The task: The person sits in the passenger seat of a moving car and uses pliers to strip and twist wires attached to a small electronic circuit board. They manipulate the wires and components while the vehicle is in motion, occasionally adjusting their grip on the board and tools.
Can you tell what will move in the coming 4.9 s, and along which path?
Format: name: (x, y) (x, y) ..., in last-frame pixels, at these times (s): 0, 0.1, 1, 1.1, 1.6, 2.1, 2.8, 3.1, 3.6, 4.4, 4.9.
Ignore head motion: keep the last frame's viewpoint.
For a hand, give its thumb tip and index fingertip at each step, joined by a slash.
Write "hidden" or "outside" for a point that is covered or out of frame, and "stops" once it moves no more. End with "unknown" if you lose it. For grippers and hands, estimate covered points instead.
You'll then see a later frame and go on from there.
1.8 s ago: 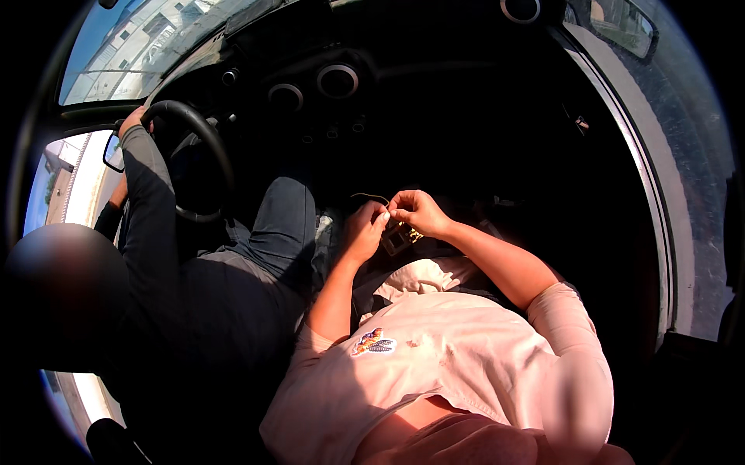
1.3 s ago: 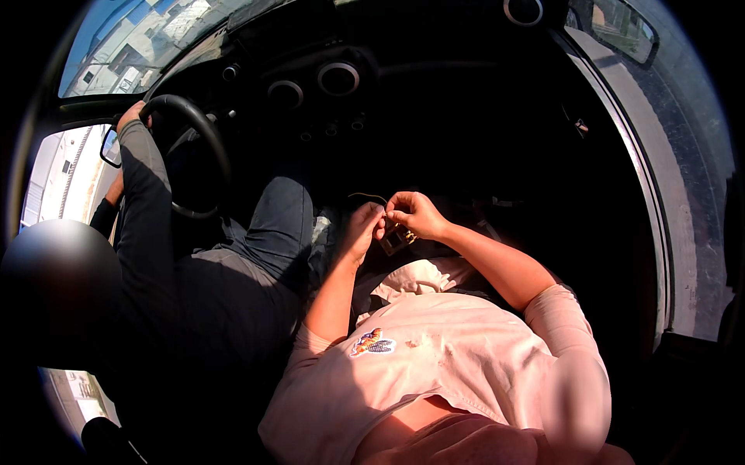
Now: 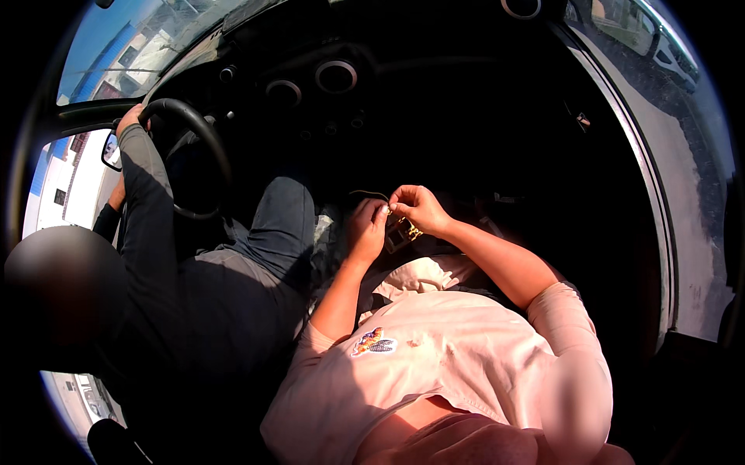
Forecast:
left hand: (385, 207)/(384, 206) (385, 206)/(385, 206) (387, 205)/(385, 213) (390, 207)/(389, 211) (393, 208)/(390, 206) (387, 213)/(384, 217) (384, 211)/(383, 222) (388, 209)/(385, 203) (381, 214)/(382, 206) (382, 216)/(379, 214) (381, 214)/(382, 222)

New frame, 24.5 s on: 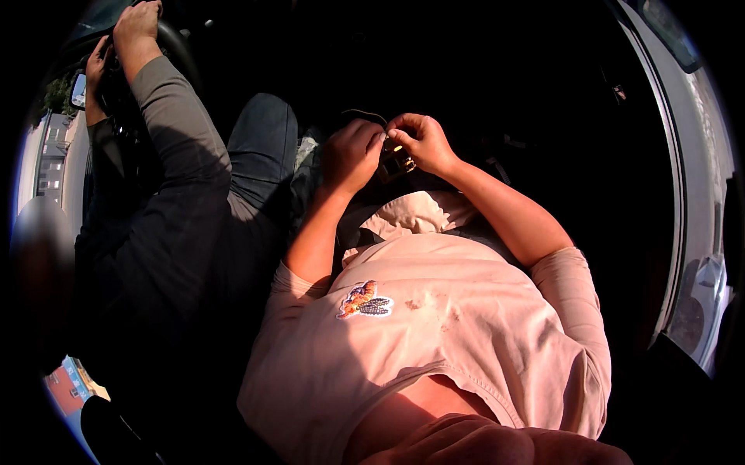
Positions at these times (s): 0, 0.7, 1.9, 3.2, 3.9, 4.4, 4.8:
left hand: (379, 133)/(378, 130) (381, 133)/(380, 127) (393, 143)/(388, 127) (377, 124)/(377, 122) (389, 129)/(390, 123) (361, 127)/(362, 121) (379, 135)/(379, 130)
right hand: (389, 131)/(388, 133) (391, 129)/(389, 129) (407, 112)/(405, 115) (396, 128)/(392, 124) (395, 133)/(395, 129) (396, 139)/(395, 137) (393, 142)/(392, 140)

